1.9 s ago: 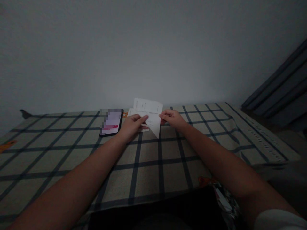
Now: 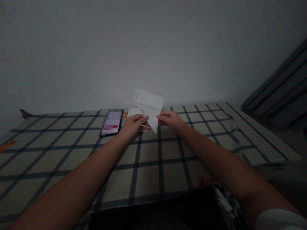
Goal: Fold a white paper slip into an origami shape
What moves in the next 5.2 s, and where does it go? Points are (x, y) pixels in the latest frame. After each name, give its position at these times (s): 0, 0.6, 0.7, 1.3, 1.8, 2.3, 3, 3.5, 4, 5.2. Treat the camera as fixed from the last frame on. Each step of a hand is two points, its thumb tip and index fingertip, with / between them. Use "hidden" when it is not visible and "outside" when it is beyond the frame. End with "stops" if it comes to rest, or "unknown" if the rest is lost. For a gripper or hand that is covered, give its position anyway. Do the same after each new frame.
white printed paper slip: (151, 109) (151, 110) (151, 110) (153, 108) (154, 106) (154, 104) (157, 101) (158, 99) (154, 107) (154, 117)
left hand: (150, 118)/(149, 123) (152, 120)/(150, 126) (152, 120)/(149, 127) (151, 120)/(149, 125) (152, 120)/(149, 126) (152, 121)/(150, 128) (153, 122)/(152, 123) (156, 129)/(157, 123) (155, 123)/(152, 126) (153, 124)/(151, 120)
right hand: (156, 117)/(157, 119) (156, 116)/(158, 118) (156, 117)/(159, 119) (156, 116)/(159, 119) (156, 115)/(159, 118) (157, 114)/(159, 117) (159, 112)/(161, 115) (160, 111)/(162, 114) (157, 116)/(160, 118) (159, 114)/(161, 116)

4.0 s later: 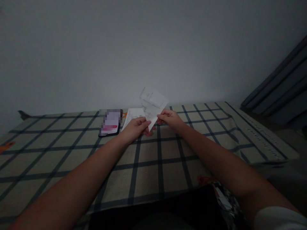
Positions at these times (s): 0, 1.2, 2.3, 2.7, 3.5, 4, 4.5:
white printed paper slip: (153, 107) (153, 117) (151, 110) (151, 111) (143, 105) (143, 101) (137, 103)
left hand: (154, 123)/(151, 126) (152, 124)/(151, 120) (152, 119)/(150, 116) (153, 121)/(149, 120) (146, 116)/(142, 117) (135, 108)/(136, 113) (122, 105)/(126, 110)
right hand: (156, 116)/(159, 118) (158, 114)/(160, 116) (153, 120)/(155, 123) (153, 122)/(154, 123) (162, 111)/(164, 112) (162, 110)/(164, 112) (157, 119)/(157, 122)

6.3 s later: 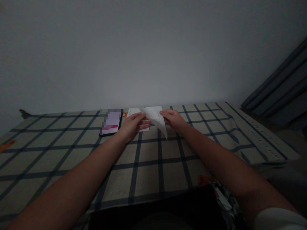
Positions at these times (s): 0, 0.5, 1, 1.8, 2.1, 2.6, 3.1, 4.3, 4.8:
left hand: (147, 115)/(148, 116) (147, 119)/(148, 111) (146, 115)/(145, 113) (148, 118)/(148, 113) (147, 116)/(146, 113) (149, 117)/(145, 120) (145, 112)/(144, 117) (143, 113)/(143, 109) (147, 117)/(144, 107)
right hand: (159, 112)/(160, 117) (164, 107)/(163, 112) (164, 107)/(163, 112) (162, 109)/(164, 113) (161, 110)/(163, 114) (159, 112)/(162, 116) (159, 113)/(159, 115) (162, 112)/(163, 106) (160, 115)/(157, 106)

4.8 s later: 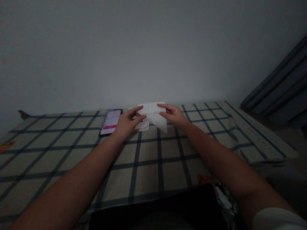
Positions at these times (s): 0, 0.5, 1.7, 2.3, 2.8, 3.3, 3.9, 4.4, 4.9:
white printed paper slip: (153, 114) (153, 117) (147, 107) (147, 114) (151, 122) stops
left hand: (146, 116)/(143, 107) (146, 116)/(144, 114) (141, 113)/(143, 112) (150, 120)/(150, 116) (147, 115)/(150, 116) (151, 118)/(150, 116) (150, 119)/(150, 120) (147, 115)/(149, 115) (150, 119)/(148, 115)
right hand: (159, 114)/(156, 106) (159, 115)/(156, 110) (161, 114)/(158, 112) (160, 111)/(157, 102) (154, 119)/(154, 120) (155, 114)/(155, 117) stops

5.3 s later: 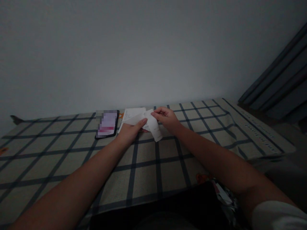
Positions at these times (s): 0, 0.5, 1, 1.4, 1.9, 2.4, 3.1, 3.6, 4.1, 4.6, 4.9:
white printed paper slip: (148, 120) (148, 120) (142, 115) (142, 115) (135, 112) (135, 112) (142, 118) (146, 123) (147, 126) (147, 125) (139, 115)
left hand: (147, 119)/(147, 115) (148, 121)/(147, 123) (144, 116)/(141, 117) (143, 116)/(141, 116) (136, 112)/(135, 112) (136, 111)/(133, 110) (145, 118)/(142, 115) (148, 121)/(145, 114) (149, 123)/(147, 115) (148, 122)/(146, 114) (142, 115)/(139, 112)
right hand: (151, 114)/(154, 115) (151, 113)/(154, 116) (149, 115)/(150, 117) (147, 120)/(152, 121) (148, 119)/(149, 123) (148, 120)/(150, 126) (149, 119)/(152, 123) (150, 118)/(154, 123) (152, 115)/(155, 122) (152, 113)/(155, 121) (147, 122)/(152, 126)

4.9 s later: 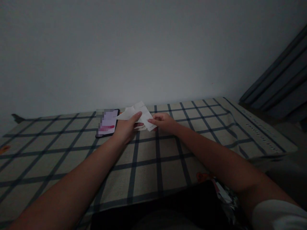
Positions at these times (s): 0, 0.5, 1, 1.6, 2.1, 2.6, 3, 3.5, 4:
white printed paper slip: (140, 114) (136, 113) (134, 113) (132, 109) (131, 109) (142, 115) (145, 114) (145, 116) (145, 118)
left hand: (142, 113)/(139, 110) (142, 113)/(138, 111) (147, 118)/(144, 113) (145, 115)/(145, 116) (144, 115)/(143, 118) unknown
right hand: (148, 121)/(152, 125) (148, 120)/(152, 125) (150, 118)/(152, 124) (149, 119)/(151, 122) (150, 121)/(152, 126) (150, 117)/(153, 120) (150, 116)/(154, 119) (150, 117)/(156, 120) (149, 118)/(153, 120)

